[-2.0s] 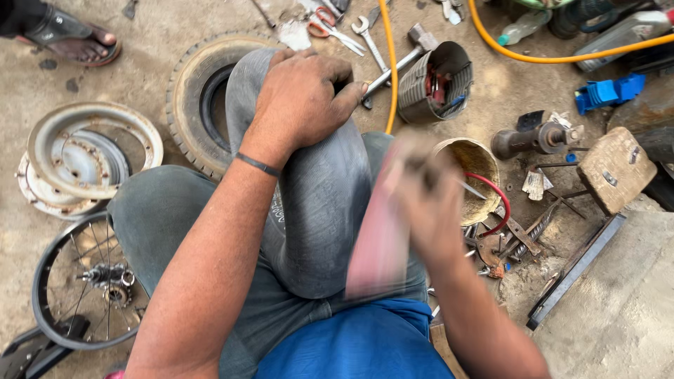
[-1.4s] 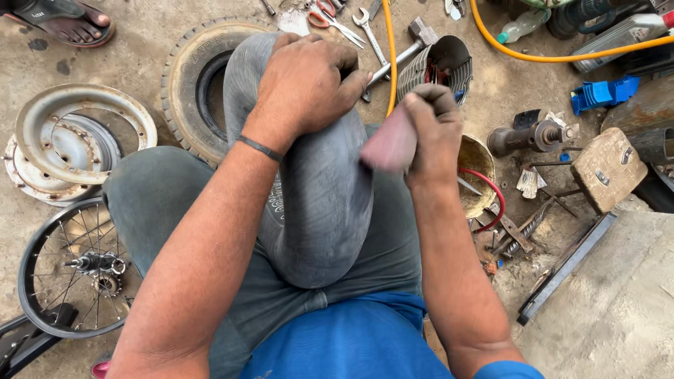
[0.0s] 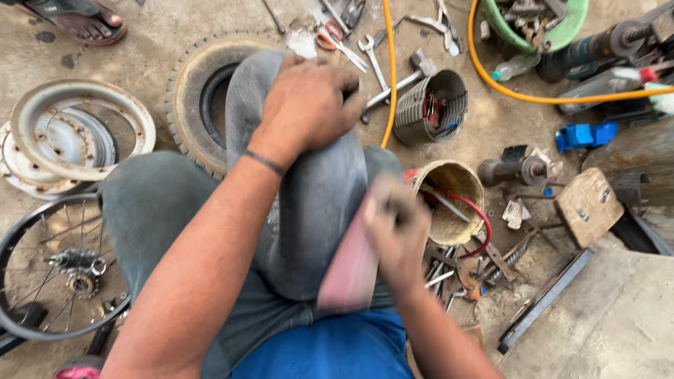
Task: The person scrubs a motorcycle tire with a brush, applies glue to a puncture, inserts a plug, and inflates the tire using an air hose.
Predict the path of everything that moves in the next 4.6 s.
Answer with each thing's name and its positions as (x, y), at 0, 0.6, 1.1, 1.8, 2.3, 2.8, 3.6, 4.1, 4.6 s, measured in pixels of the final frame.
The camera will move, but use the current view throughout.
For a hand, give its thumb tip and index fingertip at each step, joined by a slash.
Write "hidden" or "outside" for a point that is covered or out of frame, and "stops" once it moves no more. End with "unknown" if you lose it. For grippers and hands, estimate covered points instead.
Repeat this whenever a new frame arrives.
grey rubber inner tube: (305, 184) (301, 189) (282, 182) (247, 187) (235, 187) (234, 188) (233, 191) (268, 190) (268, 183)
pink sanding block: (356, 251) (391, 197) (364, 278) (501, 194) (440, 186) (439, 196) (439, 196) (439, 196) hidden
left hand: (365, 99)/(350, 96) (359, 101)/(343, 95) (339, 99)/(324, 93) (222, 102)/(224, 113) (209, 94)/(207, 106) unknown
right hand: (372, 195)/(376, 189) (397, 168)/(399, 159) (344, 210)/(354, 205) (478, 185)/(517, 182) (409, 198)/(413, 193) (388, 196)/(386, 195) (423, 225)/(422, 203) (449, 213)/(450, 208) (421, 198)/(420, 203)

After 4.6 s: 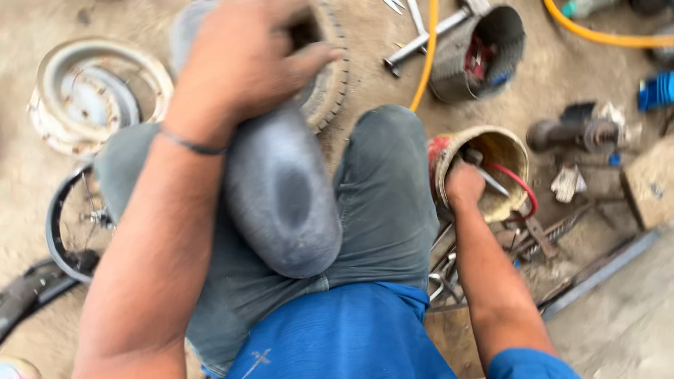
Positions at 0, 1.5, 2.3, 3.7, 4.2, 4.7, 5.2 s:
grey rubber inner tube: (269, 158) (279, 149) (272, 163) (277, 148) stops
red and yellow glue tube: hidden (391, 49) (381, 46) (433, 180) (427, 163) (422, 39) (428, 50)
left hand: (334, 56)/(311, 37) (375, 64)/(363, 46) (369, 67)/(367, 38) (371, 25)/(363, 5) (367, 27)/outside (372, 41)/(373, 22) (364, 55)/(378, 35)
right hand: (455, 164)/(454, 169) outside/(407, 32) (414, 33)/(418, 11) (347, 196)/(355, 169) (346, 162)/(353, 144) (352, 153)/(377, 84) (335, 194)/(367, 95)

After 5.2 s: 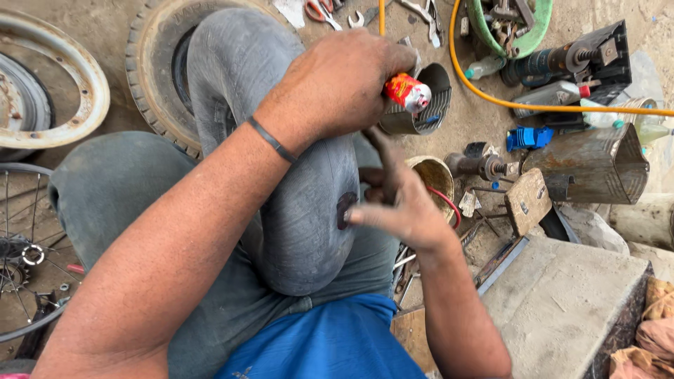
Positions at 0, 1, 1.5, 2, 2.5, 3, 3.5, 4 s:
red and yellow glue tube: (405, 92) (398, 90) (401, 83) (404, 89) (386, 85) (383, 100) (392, 104) (389, 102)
left hand: (382, 92)/(395, 77) (376, 90)/(389, 75) (378, 89)/(387, 73) (372, 93)/(381, 75) (370, 87)/(378, 78) (365, 111)/(376, 96) (369, 118)/(376, 103) (376, 121)/(378, 104)
right hand: (349, 213)/(369, 125) (332, 214)/(367, 115) (336, 217)/(354, 125) (333, 216)/(353, 123) (335, 232)/(346, 149) (422, 145)/(423, 134) (430, 128)/(439, 114) (418, 107)/(436, 76)

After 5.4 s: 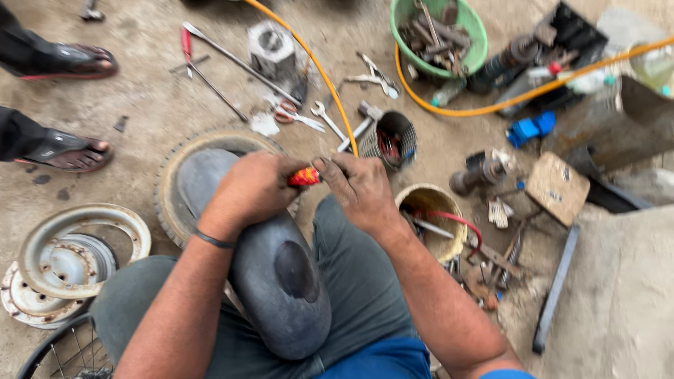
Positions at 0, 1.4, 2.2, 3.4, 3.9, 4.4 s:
grey rubber inner tube: (263, 253) (194, 281) (206, 270) (186, 266) (192, 263) (193, 263)
thin rusty metal pin: hidden hidden (339, 177) (224, 243) (225, 244) (222, 239)
left hand: (303, 188)/(307, 172) (142, 246)/(128, 231) (189, 167)/(175, 163) (162, 184)/(149, 174) (171, 184)/(153, 175) (171, 186)/(155, 180)
right hand: (320, 163)/(336, 174) (346, 215)/(353, 207) (341, 186)/(340, 177) (232, 228)/(233, 249) (228, 233)/(232, 253) (229, 231)/(221, 226)

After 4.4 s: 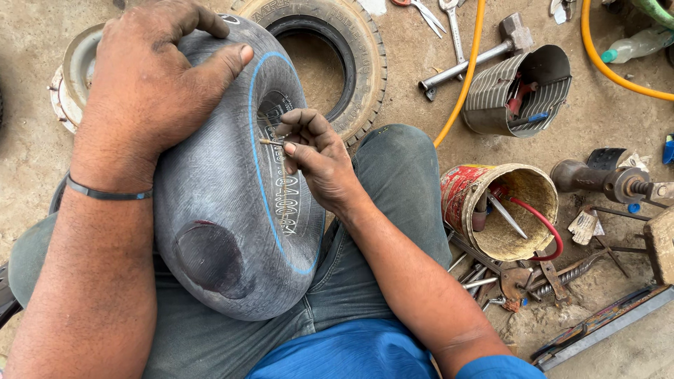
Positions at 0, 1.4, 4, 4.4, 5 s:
grey rubber inner tube: (238, 174) (249, 180) hidden (228, 156) (234, 156)
thin rusty metal pin: (278, 143) (273, 147) (381, 131) stops
left hand: (237, 57)/(219, 39) (250, 68)/(227, 40) unknown
right hand: (289, 138)/(282, 126) (275, 149)/(274, 148) (449, 222)/(460, 213) (459, 178)/(459, 179) (473, 175)/(477, 179)

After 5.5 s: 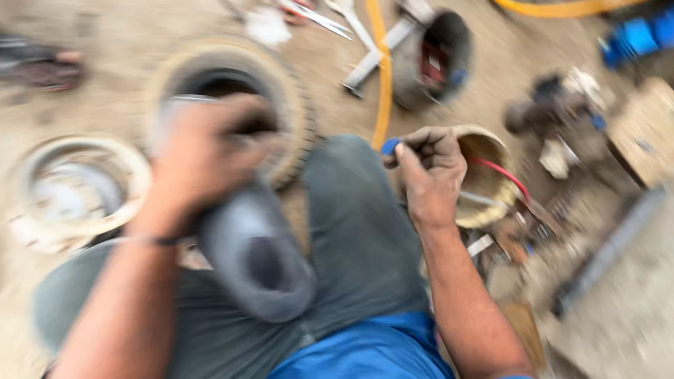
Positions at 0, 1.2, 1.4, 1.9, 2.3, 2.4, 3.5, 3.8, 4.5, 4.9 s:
grey rubber inner tube: (242, 221) (225, 234) (227, 229) (224, 227) (224, 226) (223, 226) (227, 221) (224, 220) (228, 218) (232, 217)
small round blue patch: (391, 146) (268, 138) (270, 135) (263, 147) (266, 146) (269, 145) (269, 138) (271, 141) (277, 135) (272, 133)
left hand: (275, 156)/(264, 130) (253, 134)/(251, 133) (256, 132)/(253, 132) (255, 138)/(252, 142) (254, 139)/(254, 144) (254, 144)/(251, 140) (261, 141)/(257, 141) (265, 150)/(258, 135) (266, 148)/(261, 139) (267, 141)/(262, 132)
right hand: (400, 148)/(409, 143) (270, 149)/(273, 118) (269, 150)/(278, 119) (261, 157)/(265, 134) (262, 156)/(264, 139) (265, 152)/(268, 141) (272, 150)/(276, 130) (275, 147)/(279, 137) (285, 143)/(285, 124) (279, 146)/(279, 138)

